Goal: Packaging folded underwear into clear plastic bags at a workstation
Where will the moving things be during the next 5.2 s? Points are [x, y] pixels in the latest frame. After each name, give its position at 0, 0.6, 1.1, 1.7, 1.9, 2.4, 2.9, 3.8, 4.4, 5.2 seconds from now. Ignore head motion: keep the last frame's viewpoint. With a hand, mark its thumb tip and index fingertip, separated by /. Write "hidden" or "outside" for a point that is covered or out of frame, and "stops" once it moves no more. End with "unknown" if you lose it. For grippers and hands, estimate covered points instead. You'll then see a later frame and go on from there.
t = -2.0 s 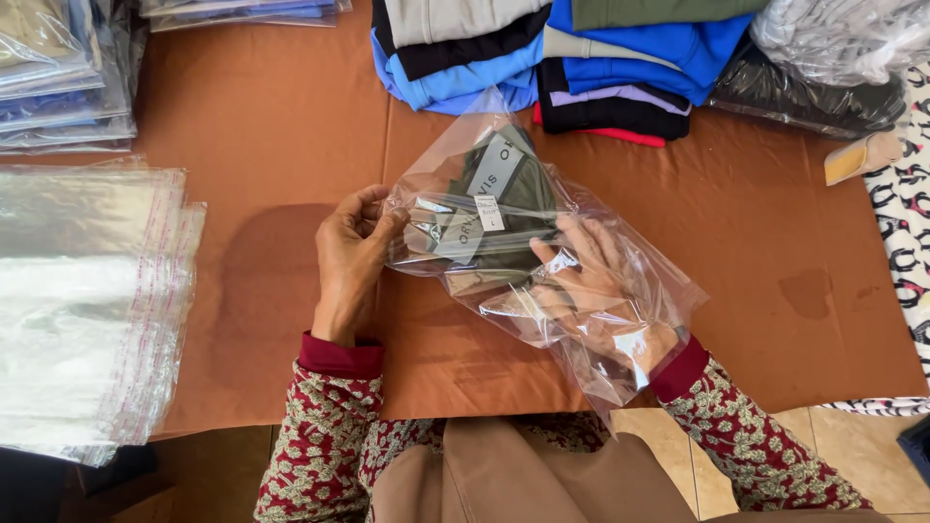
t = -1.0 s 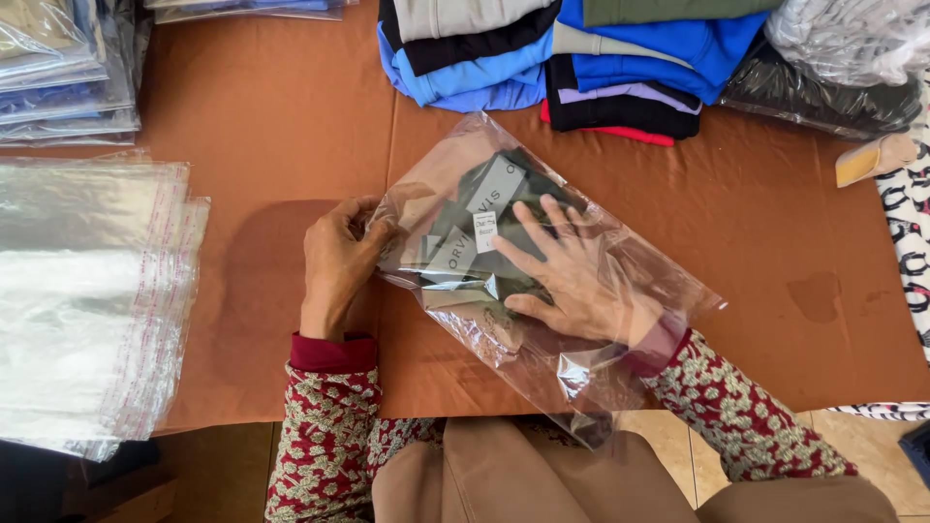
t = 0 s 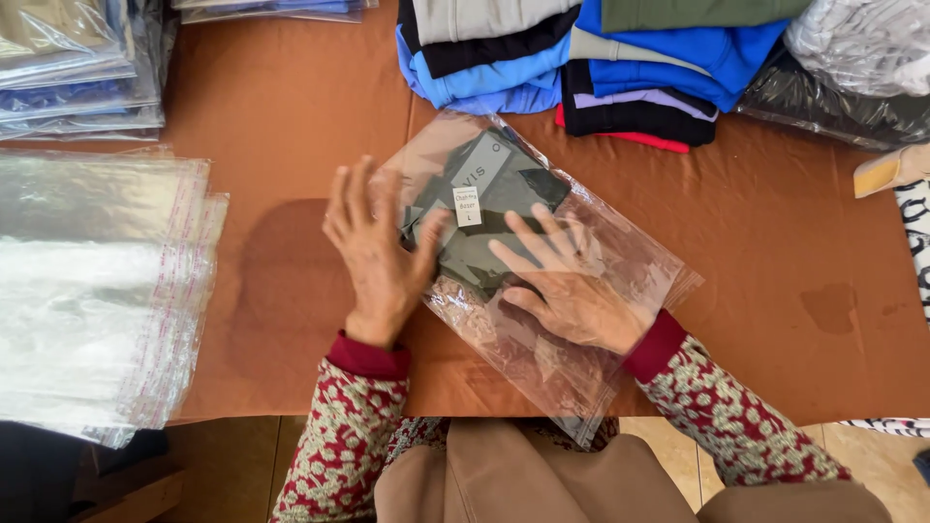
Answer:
clear plastic bag: [526, 264] [514, 265] [510, 268] [515, 284] [519, 293] [524, 294] [525, 292] [527, 291] [562, 300] [516, 226]
folded olive green underwear: [485, 212] [485, 212] [487, 214] [521, 244] [524, 258] [528, 265] [527, 265] [530, 261] [548, 302] [516, 210]
left hand: [444, 213]/[400, 166] [510, 286]/[482, 214] [502, 271]/[460, 201] [482, 258]/[462, 214] [457, 257]/[437, 222] [436, 336]/[418, 336] [437, 346]/[435, 339] [435, 347]/[443, 341] [408, 312]/[402, 294] [422, 303]/[422, 291]
right hand: [507, 293]/[488, 244] [609, 372]/[589, 326] [606, 226]/[604, 201] [619, 284]/[618, 287] [629, 311]/[627, 317] [626, 310]/[622, 315] [627, 315]/[623, 328] [628, 314]/[621, 315] [736, 272]/[729, 276] [619, 297]/[617, 290]

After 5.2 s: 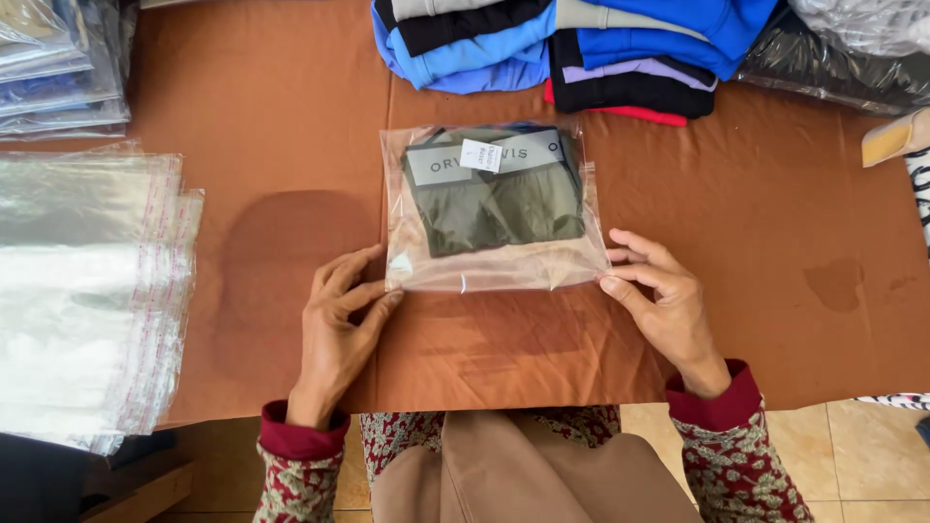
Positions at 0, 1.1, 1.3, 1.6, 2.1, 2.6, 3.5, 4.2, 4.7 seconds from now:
clear plastic bag: [493, 208] [489, 234] [492, 238] [497, 249] [499, 255] [497, 252] [493, 241] stops
folded olive green underwear: [493, 192] [496, 225] [499, 228] [506, 238] [508, 246] [503, 243] [498, 234] stops
left hand: [397, 291]/[398, 280] [387, 294]/[391, 294] [387, 292]/[388, 292] [377, 292]/[378, 298] [395, 310]/[390, 315] [522, 276]/[482, 211] [540, 275]/[505, 200] [539, 274]/[505, 201] unknown
right hand: [602, 279]/[601, 271] [586, 303]/[589, 301] [591, 301]/[594, 311] [597, 302]/[603, 318] [600, 300]/[606, 309] [528, 259]/[537, 200] [508, 255]/[517, 190] stops

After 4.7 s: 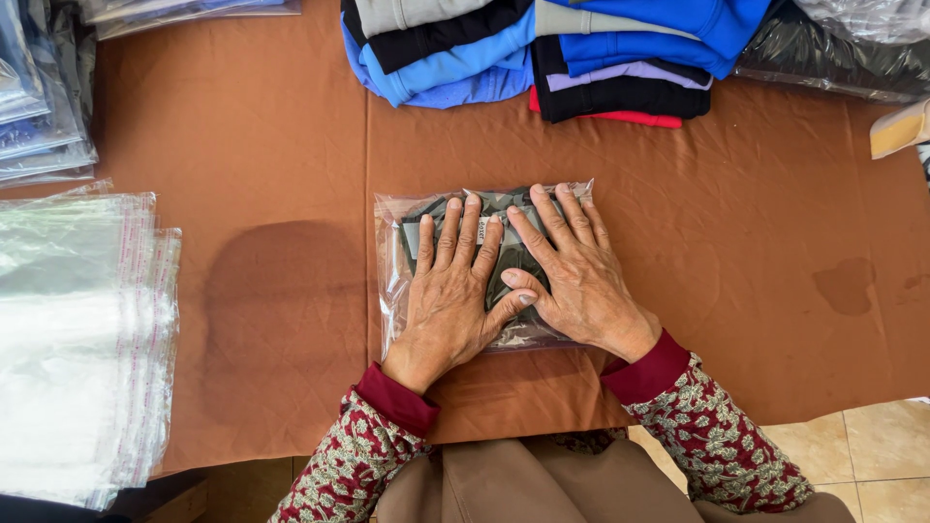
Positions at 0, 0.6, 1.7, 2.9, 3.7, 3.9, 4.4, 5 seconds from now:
right hand: [504, 278]/[509, 210] [504, 278]/[509, 211] [503, 280]/[509, 212] [510, 269]/[515, 203] [532, 253]/[541, 195] [530, 254]/[540, 195] [529, 255]/[539, 196] [522, 263]/[533, 196]

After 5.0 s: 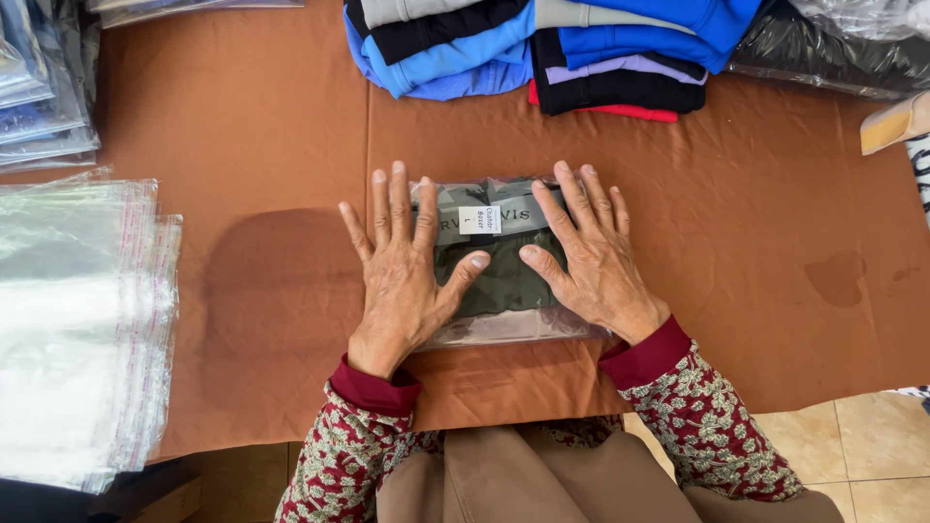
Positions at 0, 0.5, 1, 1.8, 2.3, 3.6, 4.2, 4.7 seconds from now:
left hand: [492, 257]/[430, 182] [510, 271]/[458, 200] [509, 271]/[458, 201] [484, 259]/[425, 198] [498, 277]/[442, 201] [396, 191]/[384, 173] [385, 197]/[374, 170] [385, 194]/[369, 181]
right hand: [524, 253]/[535, 188] [511, 267]/[521, 200] [511, 268]/[521, 200] [534, 253]/[555, 186] [541, 278]/[555, 205] [595, 174]/[596, 171] [597, 175]/[598, 175] [602, 187]/[603, 189]

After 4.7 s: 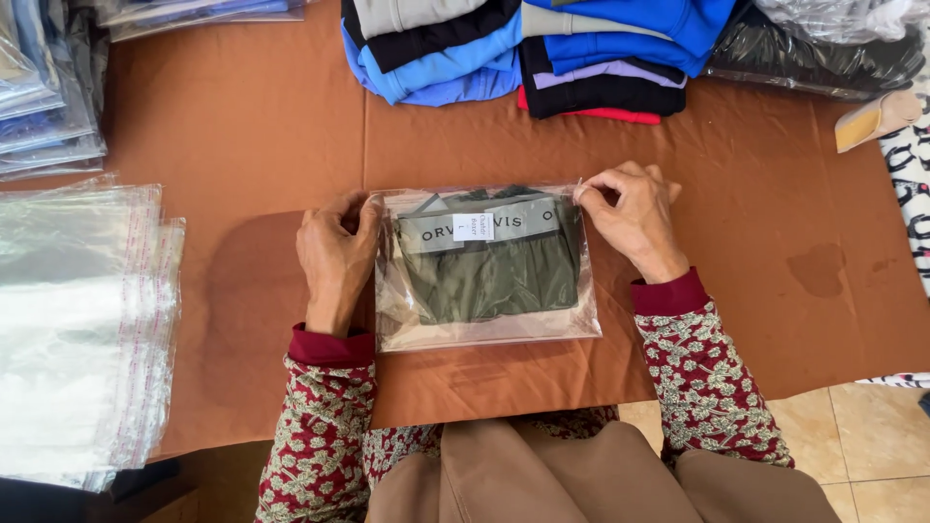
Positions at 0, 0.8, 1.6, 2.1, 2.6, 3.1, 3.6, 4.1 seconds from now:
clear plastic bag: [484, 266] [486, 273] [486, 273] [486, 273] [486, 273] [483, 276] [381, 209] [245, 106]
folded olive green underwear: [487, 257] [492, 262] [492, 262] [492, 262] [492, 262] [489, 269] [384, 206] [249, 104]
left hand: [378, 203]/[363, 191] [492, 250]/[451, 188] [509, 275]/[465, 202] [514, 352]/[477, 266] [374, 325]/[352, 309] [380, 329]/[382, 322] [274, 260]/[268, 254] [151, 173]/[132, 148]
right hand: [584, 195]/[585, 197] [509, 233]/[520, 173] [499, 265]/[506, 195] [503, 325]/[507, 256] [586, 318]/[599, 298] [573, 330]/[580, 307] [460, 278]/[466, 246] [339, 140]/[341, 116]

